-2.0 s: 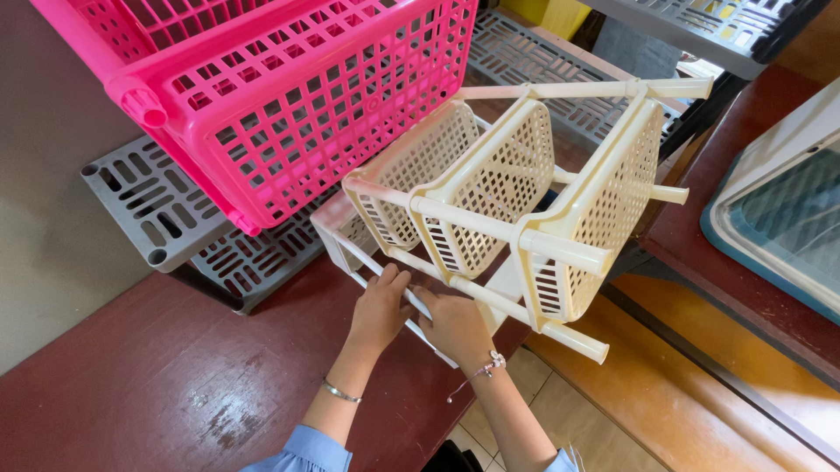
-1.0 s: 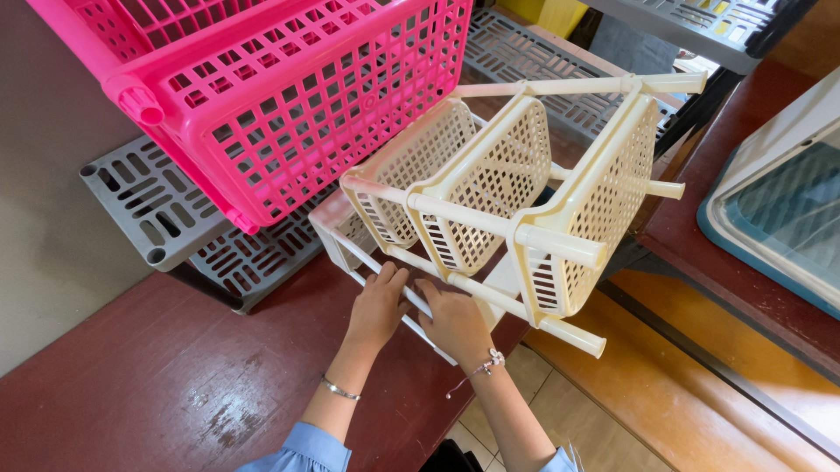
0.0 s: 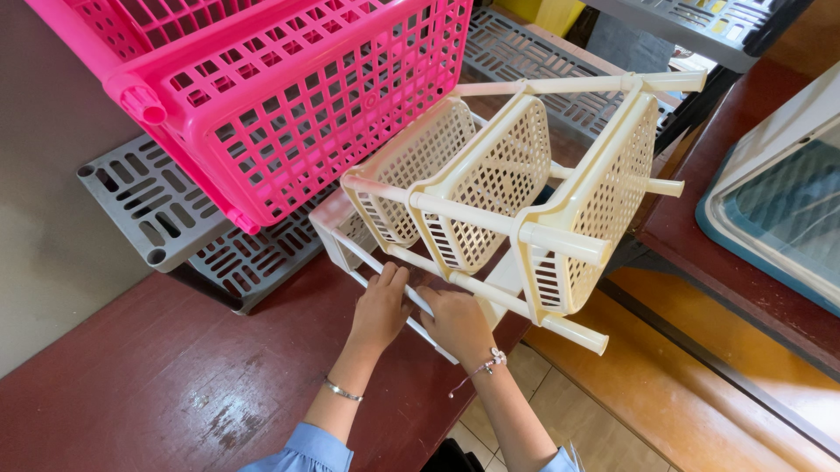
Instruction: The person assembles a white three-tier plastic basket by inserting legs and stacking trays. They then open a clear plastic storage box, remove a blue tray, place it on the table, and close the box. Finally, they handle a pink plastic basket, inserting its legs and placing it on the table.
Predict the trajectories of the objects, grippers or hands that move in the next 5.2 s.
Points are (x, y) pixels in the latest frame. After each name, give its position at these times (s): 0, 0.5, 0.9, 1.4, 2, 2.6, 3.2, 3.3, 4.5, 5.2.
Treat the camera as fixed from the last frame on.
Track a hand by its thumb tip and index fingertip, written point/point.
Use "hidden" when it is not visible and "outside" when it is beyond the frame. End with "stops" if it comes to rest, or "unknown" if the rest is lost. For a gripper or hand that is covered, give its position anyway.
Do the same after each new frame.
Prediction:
white two-tier plastic shelf rack: (413, 279) (414, 279) (414, 279) (415, 278) (383, 273) stops
left hand: (409, 304)/(404, 283) (407, 305)/(405, 282) (409, 306)/(405, 281) (409, 303)/(409, 273) (403, 311)/(402, 253) (402, 322)/(415, 277) (457, 304)/(406, 277) (446, 313)/(408, 278) (431, 307)/(405, 281) (409, 261)/(424, 242)
right hand: (422, 311)/(417, 291) (422, 309)/(419, 294) (423, 311)/(420, 294) (424, 308)/(412, 265) (416, 307)/(414, 259) (428, 317)/(423, 282) (497, 315)/(489, 288) (506, 314)/(495, 284) (536, 297)/(570, 304) (581, 288)/(590, 308)

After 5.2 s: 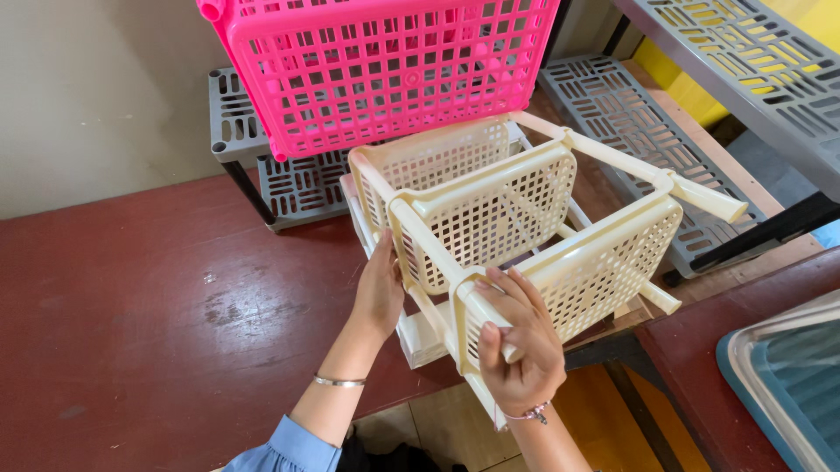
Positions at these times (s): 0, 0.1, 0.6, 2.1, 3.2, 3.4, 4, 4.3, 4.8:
cream three-tier plastic basket rack: (496, 229) (495, 233) (505, 243) (497, 249) (441, 259) (379, 252) (111, 307) (148, 321) (159, 257)
left hand: (388, 237)/(414, 228) (393, 239)/(417, 228) (402, 259)/(415, 256) (387, 262)/(407, 253) (338, 271)/(337, 245) (270, 270)/(279, 248) (0, 313)/(14, 290) (15, 301)/(37, 298) (40, 264)/(55, 255)
right hand: (489, 312)/(498, 339) (520, 318)/(522, 334) (599, 373)/(589, 374) (639, 217)/(635, 225) (603, 344)/(591, 336) (521, 393)/(514, 365) (289, 399)/(282, 366) (298, 258)/(332, 194) (293, 195)/(298, 190)

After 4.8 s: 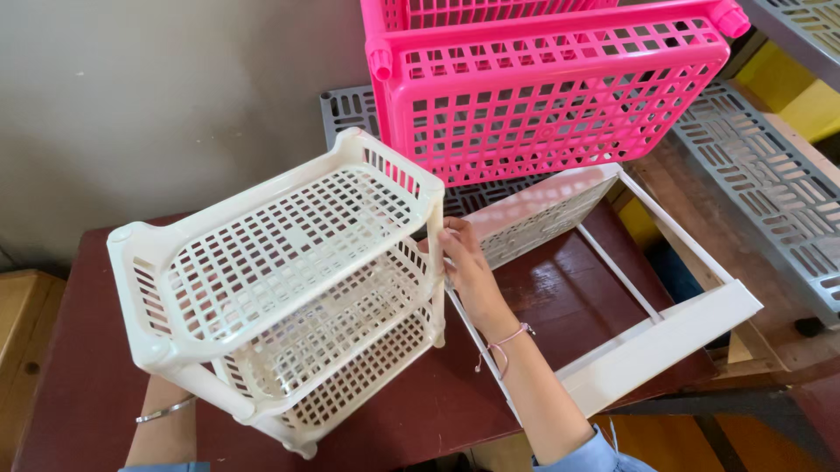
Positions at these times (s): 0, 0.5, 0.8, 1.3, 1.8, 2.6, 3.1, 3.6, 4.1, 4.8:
cream three-tier plastic basket rack: (302, 288) (294, 253) (277, 248) (275, 244) (226, 220) (180, 194) (190, 175) (192, 173) (201, 159) (209, 150)
left hand: (185, 288)/(196, 278) (145, 238)/(144, 209) (110, 214)/(108, 168) (172, 237)/(173, 191) (163, 240)/(164, 196) (73, 194)/(77, 172) (74, 167)/(77, 149) (60, 158)/(74, 159) (73, 145)/(84, 154) (78, 133)/(91, 147)
right hand: (444, 234)/(436, 223) (417, 220)/(423, 204) (378, 216)/(390, 167) (298, 238)/(310, 181) (208, 245)/(227, 182) (234, 214)/(225, 169) (260, 182)/(230, 143) (279, 171)/(233, 144) (279, 158)/(244, 131) (283, 162)/(243, 126)

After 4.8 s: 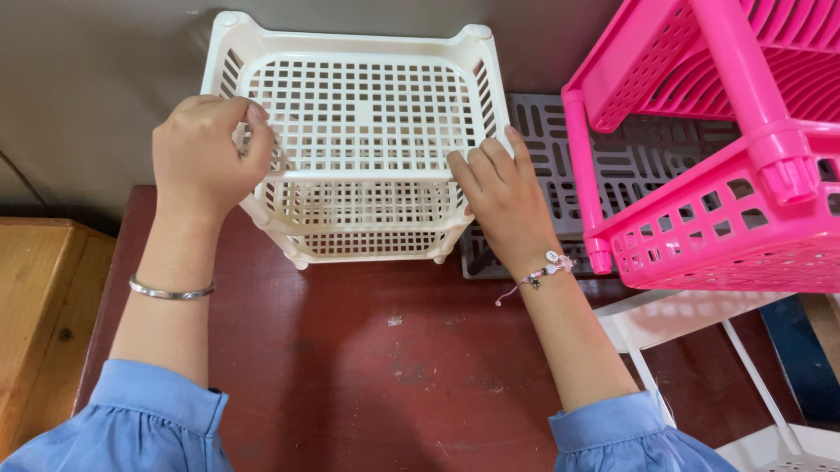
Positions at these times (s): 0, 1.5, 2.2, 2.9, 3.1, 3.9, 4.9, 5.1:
white two-tier plastic shelf rack: (715, 374) (715, 374) (700, 388) (748, 465) outside (607, 433) (352, 328) (348, 311)
left hand: (250, 114)/(255, 131) (475, 248)/(472, 213) (645, 379)/(633, 372) (673, 451)/(676, 453) outside (469, 464)/(473, 454) (230, 412)/(202, 409) (226, 394)/(198, 393)
right hand: (475, 200)/(452, 153) (583, 338)/(603, 286) outside outside outside outside (602, 466)/(585, 349) (587, 431)/(572, 324)

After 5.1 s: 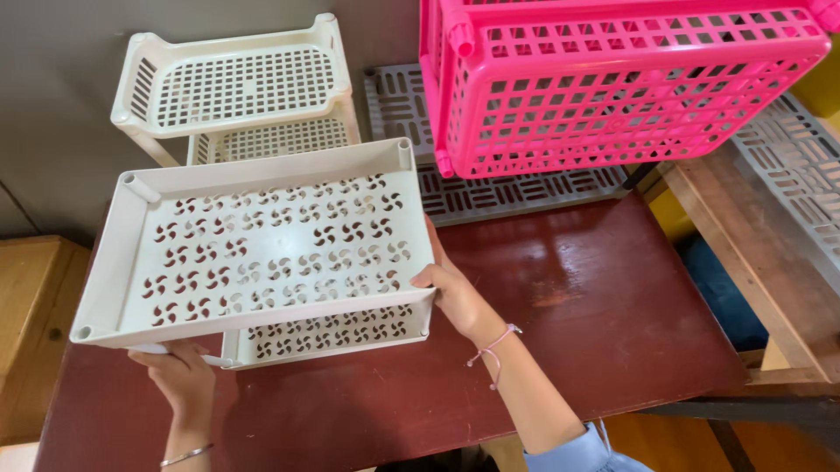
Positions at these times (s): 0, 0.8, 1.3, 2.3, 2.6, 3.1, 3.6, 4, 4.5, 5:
white two-tier plastic shelf rack: (276, 262) (268, 246) (481, 312) stops
left hand: (174, 333)/(152, 336) (363, 367)/(358, 353) (470, 315)/(490, 274) (536, 163)/(489, 91) (533, 175)/(507, 108) (541, 211)/(553, 158) (588, 236)/(604, 183) (791, 395)/(816, 313) outside outside
right hand: (418, 281)/(418, 216) (423, 270)/(423, 217) (525, 229)/(545, 196) (640, 134)/(718, 14) (637, 141)/(702, 39) (657, 238)/(711, 159) (759, 337)/outside outside outside outside

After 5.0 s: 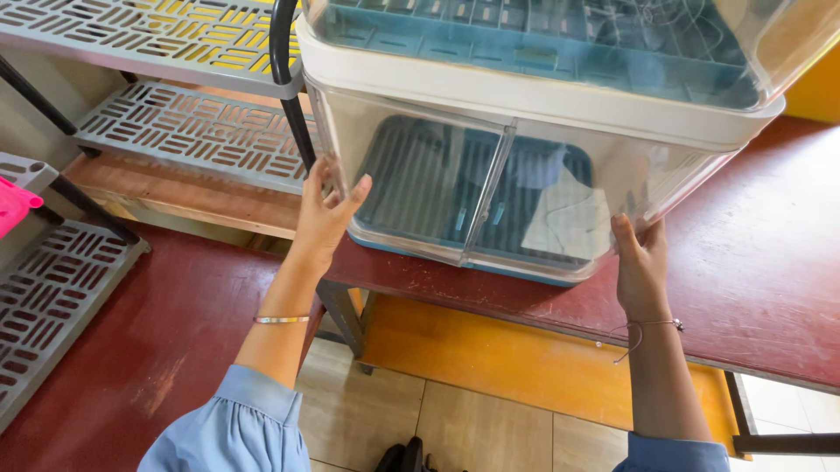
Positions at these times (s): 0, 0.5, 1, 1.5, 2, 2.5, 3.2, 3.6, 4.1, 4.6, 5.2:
clear-lidded dish storage box with blue trays: (518, 118) (444, 133) (384, 133) (346, 139) (245, 175) (205, 242) (47, 372) (144, 326) (150, 348) (84, 323) (52, 332)
left hand: (367, 184)/(331, 154) (295, 230)/(258, 203) (225, 296)/(178, 274) (192, 259)/(216, 254) (143, 311)/(171, 295) (135, 401)/(147, 384) outside outside outside outside outside
right hand: (618, 218)/(636, 190) (569, 241)/(590, 205) (559, 221)/(546, 216) (522, 198)/(500, 174) (469, 198)/(449, 192) (435, 219)/(414, 210) (282, 262)/(272, 259) (269, 291)/(264, 289) (272, 286)/(269, 282) (163, 274)/(154, 243) (121, 330)/(154, 256)

